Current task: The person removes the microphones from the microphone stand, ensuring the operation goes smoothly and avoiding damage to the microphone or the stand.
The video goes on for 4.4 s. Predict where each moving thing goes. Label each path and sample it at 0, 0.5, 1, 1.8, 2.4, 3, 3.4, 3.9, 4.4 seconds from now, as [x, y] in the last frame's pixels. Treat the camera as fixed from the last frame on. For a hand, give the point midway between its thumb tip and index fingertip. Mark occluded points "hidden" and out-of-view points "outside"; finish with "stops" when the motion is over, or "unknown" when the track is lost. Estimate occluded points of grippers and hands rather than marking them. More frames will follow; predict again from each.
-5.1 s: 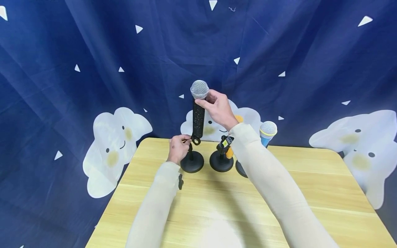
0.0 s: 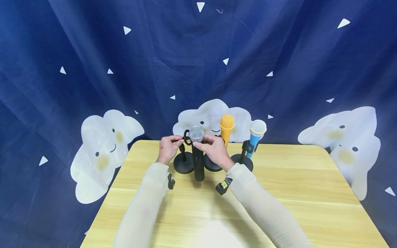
black microphone with silver head: [198, 155] [197, 161] [197, 164] [197, 168] [197, 171] [197, 175] [197, 177] stops
right hand: [193, 142] [193, 147] [193, 150] [194, 153] [194, 156] [194, 159] [194, 161] stops

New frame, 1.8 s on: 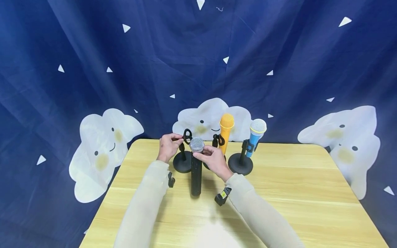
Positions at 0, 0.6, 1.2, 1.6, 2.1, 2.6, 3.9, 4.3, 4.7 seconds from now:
black microphone with silver head: [197, 167] [196, 170] [197, 174] [197, 176] [197, 178] [198, 178] [198, 185] stops
right hand: [194, 153] [194, 155] [194, 158] [194, 160] [194, 161] [194, 162] [196, 167] stops

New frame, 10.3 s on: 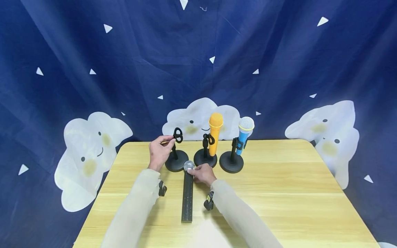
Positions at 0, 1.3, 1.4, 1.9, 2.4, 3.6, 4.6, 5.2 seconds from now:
left hand: [173, 138] [190, 143] [191, 143] [192, 143] [196, 142] [204, 137] [206, 134] [207, 133]
right hand: [188, 174] [199, 163] [200, 163] [209, 161] [211, 157] [216, 145] [216, 139] [215, 134]

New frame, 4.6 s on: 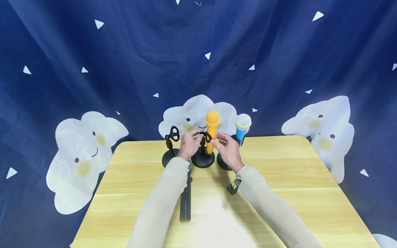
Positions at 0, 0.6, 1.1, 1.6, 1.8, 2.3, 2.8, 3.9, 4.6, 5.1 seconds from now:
right hand: [213, 137] [212, 132] [211, 129] [209, 128] stops

